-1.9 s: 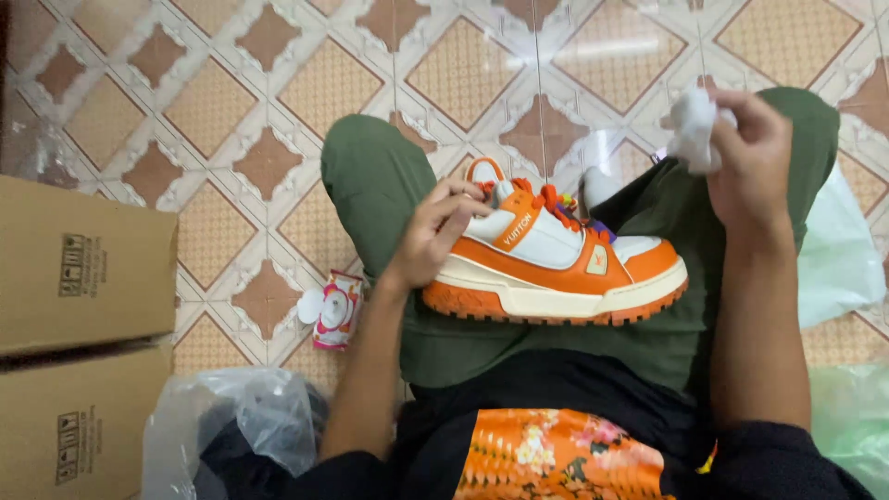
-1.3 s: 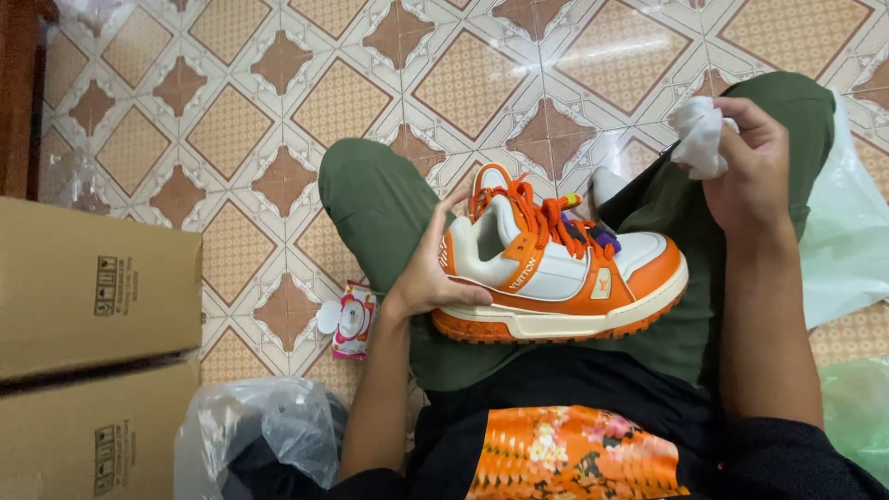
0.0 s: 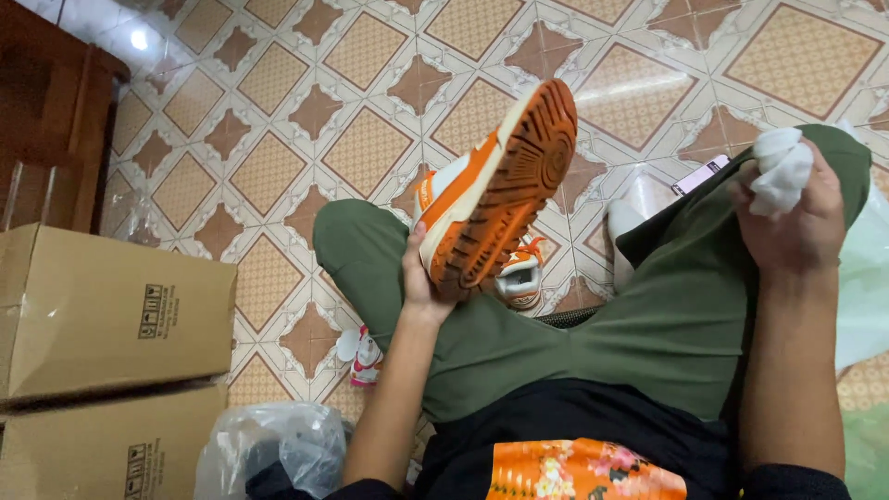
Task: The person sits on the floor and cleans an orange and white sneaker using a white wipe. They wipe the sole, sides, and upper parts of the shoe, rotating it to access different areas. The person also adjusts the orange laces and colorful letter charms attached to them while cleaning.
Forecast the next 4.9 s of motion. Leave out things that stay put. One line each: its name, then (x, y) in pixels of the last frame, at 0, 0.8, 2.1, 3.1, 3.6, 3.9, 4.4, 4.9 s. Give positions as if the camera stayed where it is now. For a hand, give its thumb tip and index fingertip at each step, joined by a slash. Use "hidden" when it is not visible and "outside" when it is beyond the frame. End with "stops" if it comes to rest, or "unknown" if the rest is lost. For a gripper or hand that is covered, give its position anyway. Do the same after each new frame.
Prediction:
orange and white sneaker with lace charms: (496, 187) (497, 205) (504, 230) (527, 265) (526, 260) (527, 261) (540, 313) (506, 352)
crumpled white wipe: (779, 169) (772, 170) (695, 183) (542, 293) (537, 280) (543, 284) (603, 290) (590, 312)
left hand: (423, 225)/(452, 211) (478, 249)/(447, 242) (507, 261)/(468, 253) (514, 287)/(485, 265) (512, 285)/(485, 263) (505, 288)/(482, 266) (509, 324)/(499, 306) (437, 378)/(439, 357)
right hand: (783, 162)/(789, 162) (773, 159)/(782, 164) (708, 173)/(702, 163) (540, 294)/(533, 289) (540, 284)/(535, 279) (546, 288)/(539, 282) (611, 289)/(600, 288) (598, 308)/(587, 304)

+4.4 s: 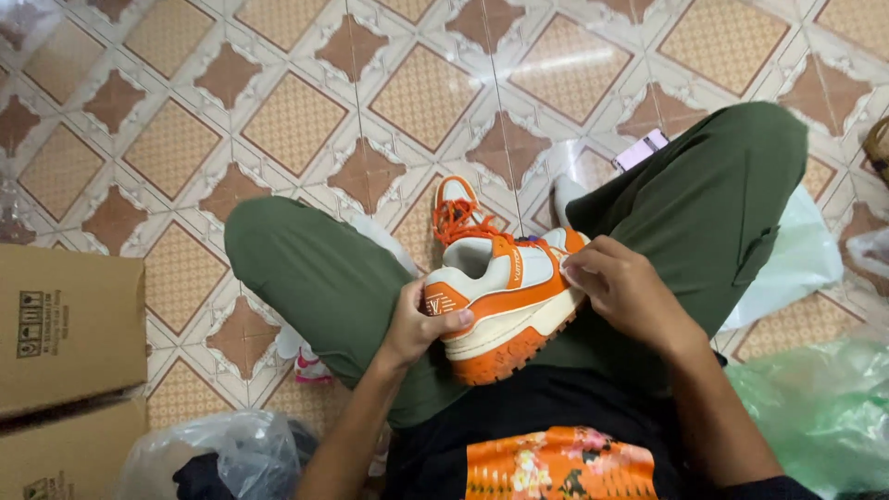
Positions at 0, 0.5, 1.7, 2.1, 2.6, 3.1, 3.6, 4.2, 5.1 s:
orange and white sneaker with lace charms: (507, 299) (474, 343) (503, 297) (488, 314) (501, 294) (484, 314) (487, 325) (493, 323) (497, 322)
crumpled white wipe: (568, 271) (559, 296) (450, 330) (529, 312) (431, 322) (545, 297) (541, 264) (552, 334) (562, 326)
left hand: (476, 313)/(463, 293) (403, 380)/(402, 354) (436, 332)/(424, 323) (435, 329)/(429, 314) (421, 318)/(423, 322) (430, 319)/(418, 325) (437, 335)/(419, 335) (438, 355)/(423, 333) (444, 351)/(426, 335)
right hand: (575, 269)/(565, 269) (567, 291)/(556, 287) (462, 336)/(456, 333) (534, 310)/(528, 312) (443, 327)/(435, 335) (547, 300)/(544, 293) (550, 262)/(536, 259) (550, 329)/(535, 333) (559, 330)/(554, 332)

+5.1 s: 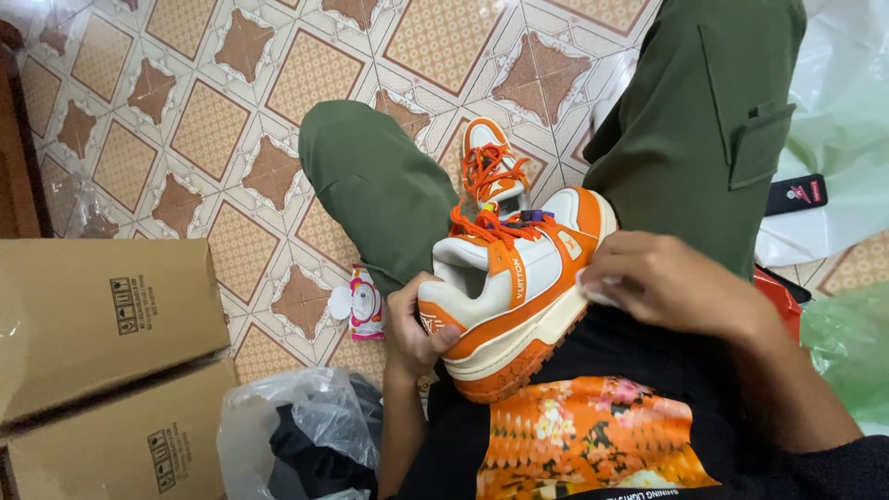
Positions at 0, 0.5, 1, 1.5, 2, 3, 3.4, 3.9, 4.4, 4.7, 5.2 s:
orange and white sneaker with lace charms: (517, 289) (522, 290) (518, 284) (570, 235) (585, 200) (442, 291) (439, 283) (445, 286) (426, 288) (429, 271) (420, 273)
crumpled white wipe: (592, 286) (586, 289) (576, 262) (599, 195) (600, 237) (509, 273) (488, 274) (514, 279) (383, 356) (324, 354) (485, 289)
left hand: (458, 325)/(447, 305) (493, 346)/(463, 328) (509, 360)/(480, 314) (569, 220)/(553, 220) (552, 209)/(557, 209) (349, 326)/(385, 311) (342, 305)/(383, 288) (355, 314)/(391, 299) (300, 345)/(334, 299) (310, 340)/(346, 294) (308, 339)/(338, 289)
right hand: (587, 291)/(584, 292) (582, 285)/(572, 283) (573, 254)/(563, 253) (607, 204)/(601, 200) (627, 256)/(602, 249) (519, 277)/(511, 282) (493, 283)/(484, 286) (514, 279)/(511, 285) (396, 382)/(386, 375) (323, 373)/(327, 371) (490, 283)/(480, 292)

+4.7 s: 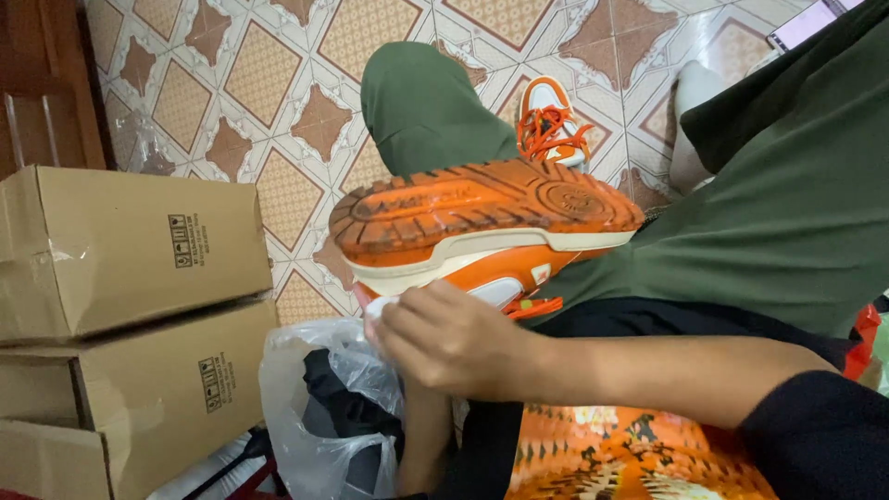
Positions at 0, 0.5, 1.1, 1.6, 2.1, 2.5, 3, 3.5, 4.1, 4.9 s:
orange and white sneaker with lace charms: (479, 236) (471, 238) (465, 233) (463, 233) (464, 235) (458, 233) (475, 230) (473, 224) (487, 215) (471, 234)
crumpled white wipe: (378, 310) (547, 261) (532, 272) (503, 263) (514, 278) (487, 273) (450, 292) (462, 268) (416, 289) (551, 284)
left hand: (355, 293)/(393, 252) (355, 292)/(387, 245) (331, 265)/(361, 229) (332, 265)/(365, 236) (329, 261)/(360, 237) (329, 261)/(358, 261) (355, 273)/(387, 246) (367, 272)/(393, 248) (376, 256)/(413, 226) (357, 259)/(387, 217)
right hand: (376, 329)/(380, 327) (553, 255)/(541, 264) (538, 244)/(526, 264) (514, 263)/(505, 276) (534, 281)/(513, 289) (495, 271)/(485, 289) (457, 290)/(449, 296) (460, 275)/(457, 281) (430, 290)/(413, 284) (560, 276)/(541, 266)

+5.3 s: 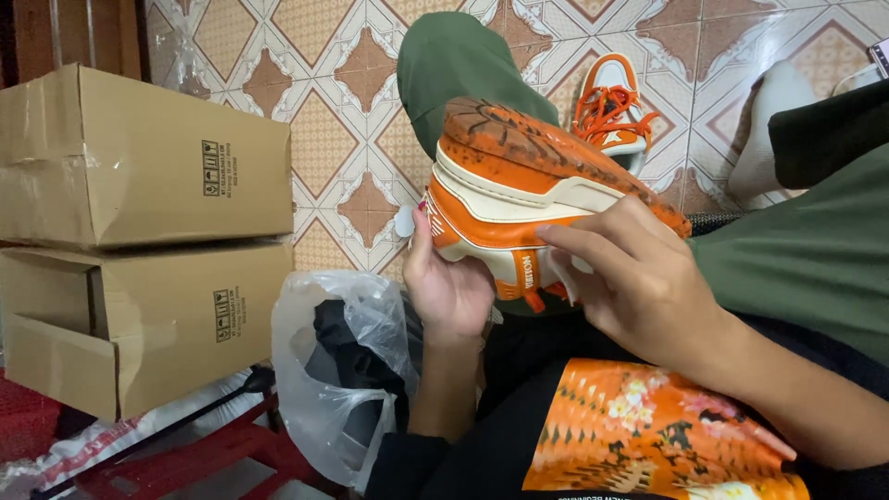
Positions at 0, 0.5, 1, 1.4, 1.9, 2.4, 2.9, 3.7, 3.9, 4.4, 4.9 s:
orange and white sneaker with lace charms: (535, 199) (540, 191) (525, 202) (528, 200) (629, 219) (701, 263) (717, 263) (734, 274) (736, 272) (711, 261) (679, 229)
crumpled white wipe: (568, 272) (505, 252) (562, 238) (584, 233) (643, 236) (690, 194) (717, 192) hidden hidden hidden (732, 285)
left hand: (416, 212)/(451, 173) (427, 217)/(473, 176) (427, 220)/(461, 182) (441, 224)/(477, 179) (638, 284)/(618, 237) (699, 333)/(677, 264) (712, 344)/(679, 283) (731, 355)/(690, 321) (728, 354)/(692, 323) (724, 342)/(686, 317) (648, 272)/(641, 218)
right hand: (559, 252)/(545, 233) (510, 252)/(488, 221) (565, 234)/(568, 237) (586, 224)/(597, 225) (661, 221)/(658, 236) (695, 203)/(685, 191) (698, 202)/(703, 178) (793, 214)/(735, 192) (779, 221)/(768, 220) (828, 304)/(808, 282) (733, 316)/(735, 313)

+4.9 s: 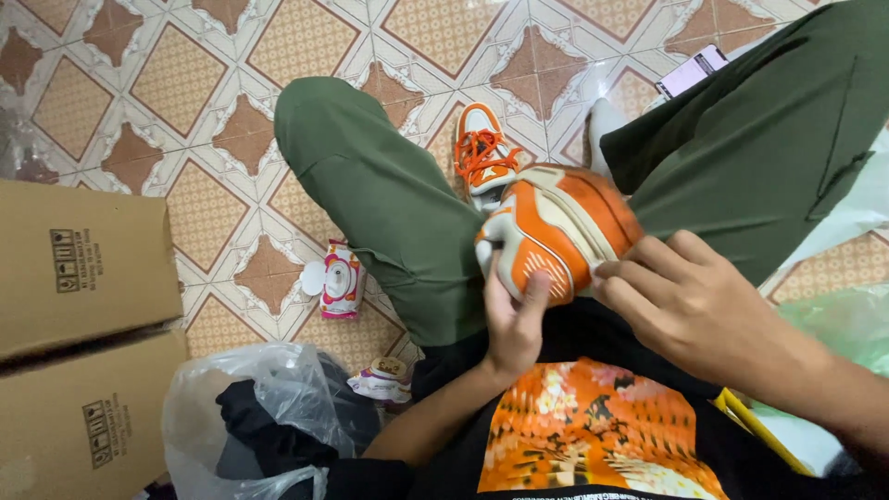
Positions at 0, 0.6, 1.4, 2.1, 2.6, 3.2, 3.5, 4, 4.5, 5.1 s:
orange and white sneaker with lace charms: (556, 233) (474, 233) (449, 224) (452, 215) (453, 222) (452, 223) (454, 221) (436, 213) (438, 207) (449, 228)
crumpled white wipe: (601, 269) (535, 291) (464, 306) (466, 301) (476, 309) (484, 305) (482, 301) (448, 203) (437, 218) (474, 259)
left hand: (540, 273)/(526, 230) (413, 281)/(424, 237) (388, 298)/(361, 290) (405, 245)/(384, 235) (416, 257)/(391, 227) (423, 272)/(422, 262) (435, 291)/(407, 289) (444, 269)/(418, 275) (444, 270)/(420, 279) (452, 305)/(432, 307)
right hand: (608, 294)/(610, 292) (540, 283)/(553, 305) (474, 290)/(445, 267) (478, 282)/(443, 253) (484, 288)/(454, 266) (493, 289)/(468, 267) (491, 284)/(466, 262) (444, 197)/(442, 189) (441, 215)/(428, 213) (478, 252)/(464, 247)

